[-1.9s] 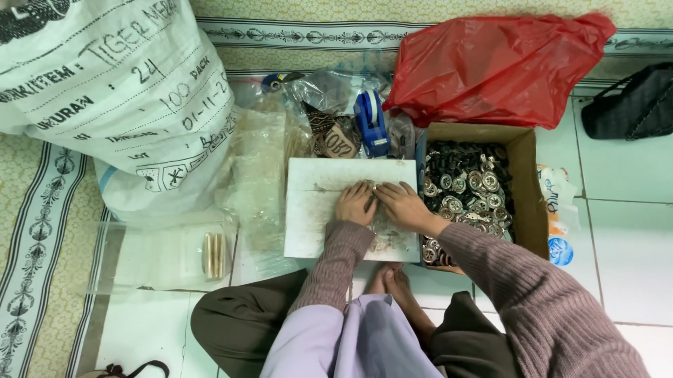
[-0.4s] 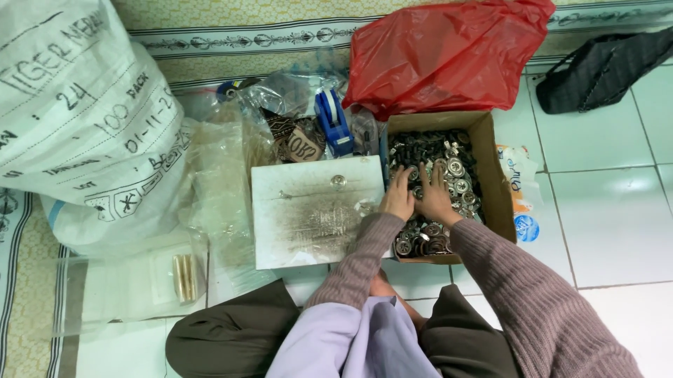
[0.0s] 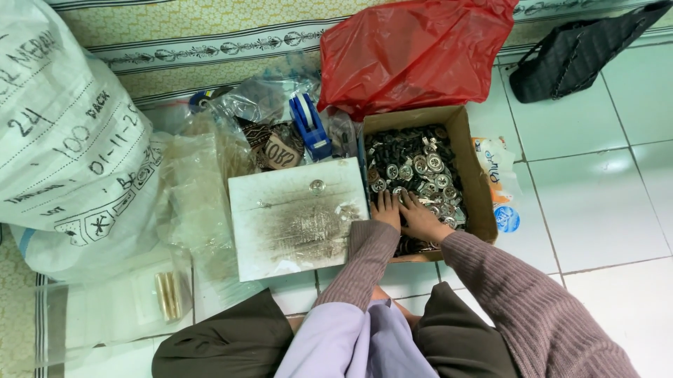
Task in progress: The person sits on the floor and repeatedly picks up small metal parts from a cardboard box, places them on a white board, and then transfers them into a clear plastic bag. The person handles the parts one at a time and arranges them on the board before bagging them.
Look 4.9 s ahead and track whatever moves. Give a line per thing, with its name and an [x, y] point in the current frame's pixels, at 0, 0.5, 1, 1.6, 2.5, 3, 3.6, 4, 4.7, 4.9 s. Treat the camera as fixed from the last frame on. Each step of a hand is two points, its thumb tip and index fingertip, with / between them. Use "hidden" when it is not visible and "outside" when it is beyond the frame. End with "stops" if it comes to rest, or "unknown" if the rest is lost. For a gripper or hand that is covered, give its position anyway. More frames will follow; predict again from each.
round copper-tinted metal button: hidden hidden [404, 193] [394, 188] [334, 178] [295, 191] [296, 188] [296, 188] stops
left hand: [392, 213]/[395, 194] [389, 213]/[390, 197] [399, 198]/[393, 182] [391, 190]/[391, 188] [331, 181]/[334, 174] [294, 197]/[298, 189] [308, 204]/[308, 188] [310, 202]/[308, 190] [309, 202]/[308, 190] [304, 202]/[303, 187]
right hand: [395, 232]/[393, 199] [404, 226]/[396, 206] [410, 194]/[402, 184] [397, 184]/[394, 185] [342, 179]/[341, 174] [308, 195]/[305, 194] [326, 201]/[311, 189] [318, 211]/[314, 187] [318, 211]/[313, 187] [324, 204]/[318, 179]

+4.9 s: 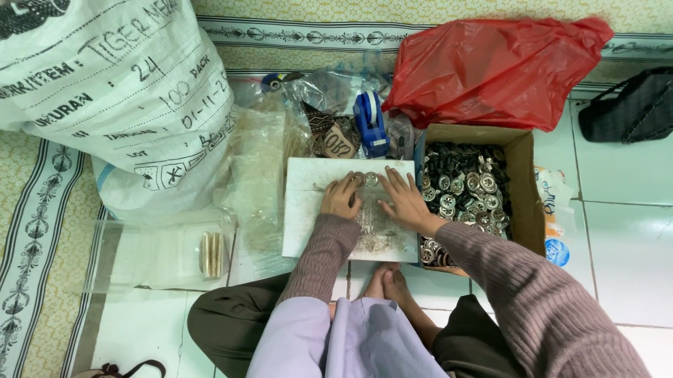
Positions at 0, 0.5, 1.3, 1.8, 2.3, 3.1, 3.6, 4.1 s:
round silver metal button: hidden hidden hidden [440, 191] [439, 187] [342, 176] [347, 171] [348, 172]
left hand: [357, 194]/[359, 179] [444, 222]/[451, 197] [429, 212]/[428, 208] [433, 197]/[431, 196] [429, 189]/[429, 193] [342, 184]/[342, 178] [356, 191]/[354, 172] [356, 192]/[357, 180]
right hand: [378, 200]/[376, 175] [440, 208]/[459, 177] [437, 223]/[435, 208] [442, 191]/[438, 194] [446, 184]/[440, 182] [366, 196]/[363, 176] [362, 205]/[363, 178] [365, 205]/[365, 178]

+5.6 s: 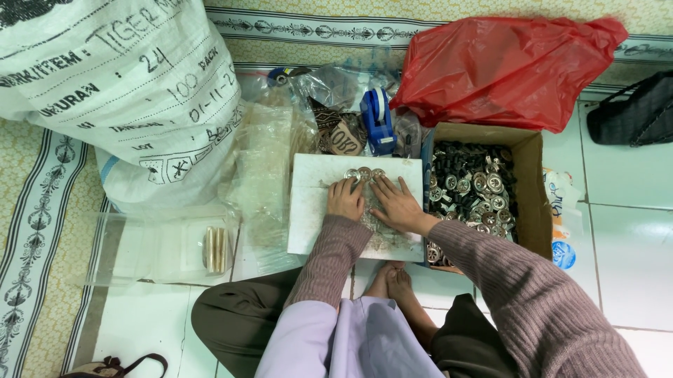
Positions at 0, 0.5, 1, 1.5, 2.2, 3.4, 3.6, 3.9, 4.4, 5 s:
round silver metal button: hidden hidden hidden [447, 212] [457, 202] [455, 196] [458, 196] [458, 196] [425, 184] [377, 183]
left hand: [360, 195]/[363, 184] [358, 190]/[360, 175] [446, 226]/[455, 203] [432, 228]/[436, 212] [450, 208]/[445, 199] [446, 198]/[443, 198] [442, 197]/[441, 197] [447, 198]/[447, 197] [421, 197]/[419, 189] [368, 195]/[367, 179]
right hand: [368, 211]/[370, 184] [393, 193]/[392, 168] [431, 240]/[441, 210] [442, 241]/[440, 218] [460, 196]/[461, 196] [461, 194]/[456, 194] [468, 188]/[462, 190] [470, 189]/[460, 182] [427, 185]/[418, 180] [383, 187]/[377, 183]

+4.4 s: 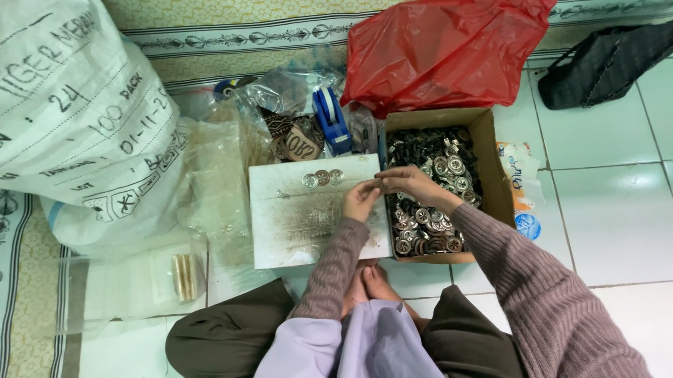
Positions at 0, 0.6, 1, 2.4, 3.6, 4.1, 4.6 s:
round silver metal button: [379, 180] [331, 187] stops
round silver metal button: hidden hidden hidden hidden [416, 193] [408, 182] [409, 181]
left hand: [380, 192]/[378, 184] [331, 197]/[326, 181] [334, 198]/[332, 181] [379, 188]/[381, 171] [408, 202]/[407, 193] [399, 183]/[400, 176] [403, 184]/[402, 175]
right hand: [381, 180]/[374, 176] [342, 188]/[336, 184] [347, 194]/[336, 187] [404, 176]/[412, 153] [409, 199]/[410, 194] [414, 183]/[411, 176] [412, 182]/[410, 179]

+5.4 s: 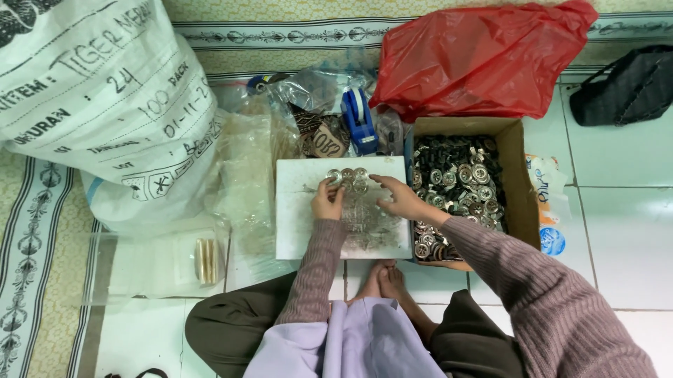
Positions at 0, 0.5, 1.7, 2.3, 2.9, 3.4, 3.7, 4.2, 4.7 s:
round silver metal button: [333, 180] [345, 185] [347, 186] [347, 176] stops
round silver metal button: hidden hidden hidden hidden hidden hidden [435, 205] [439, 187] [436, 189]
left hand: [342, 188]/[334, 178] [346, 187]/[343, 181] [354, 194]/[354, 184] [341, 189]/[337, 179] [432, 225]/[437, 196] [415, 231]/[425, 211] [431, 211]/[428, 204] [430, 185]/[429, 181] [426, 187]/[423, 179]
right hand: [375, 199]/[368, 174] [369, 214]/[356, 191] [369, 217]/[359, 186] [377, 197]/[375, 166] [431, 233]/[435, 206] [434, 224]/[431, 213] [436, 213]/[437, 211] [434, 189]/[441, 191] [439, 186]/[436, 184]

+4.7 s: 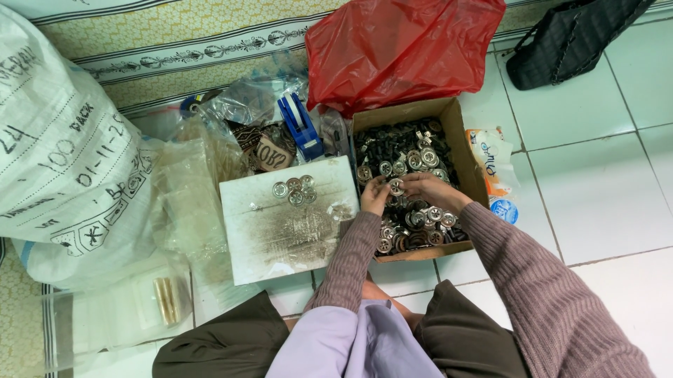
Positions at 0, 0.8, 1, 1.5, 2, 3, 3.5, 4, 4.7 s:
round silver metal button: [396, 187] [377, 182] [348, 186] [296, 194] [297, 191] [295, 192] [287, 190] stops
left hand: [389, 185]/[385, 177] [377, 181]/[377, 178] [350, 184]/[347, 182] [300, 196]/[297, 192] [304, 197]/[295, 189] [306, 201]/[303, 187] [322, 186]/[315, 173] [396, 211]/[395, 182] [400, 214]/[395, 197]
right hand: [398, 185]/[396, 182] [378, 178]/[374, 175] [351, 184]/[348, 168] [321, 212]/[315, 189] [327, 212]/[315, 187] [326, 213]/[314, 187] [365, 163]/[375, 143] [402, 212]/[405, 187] [410, 214]/[411, 194]

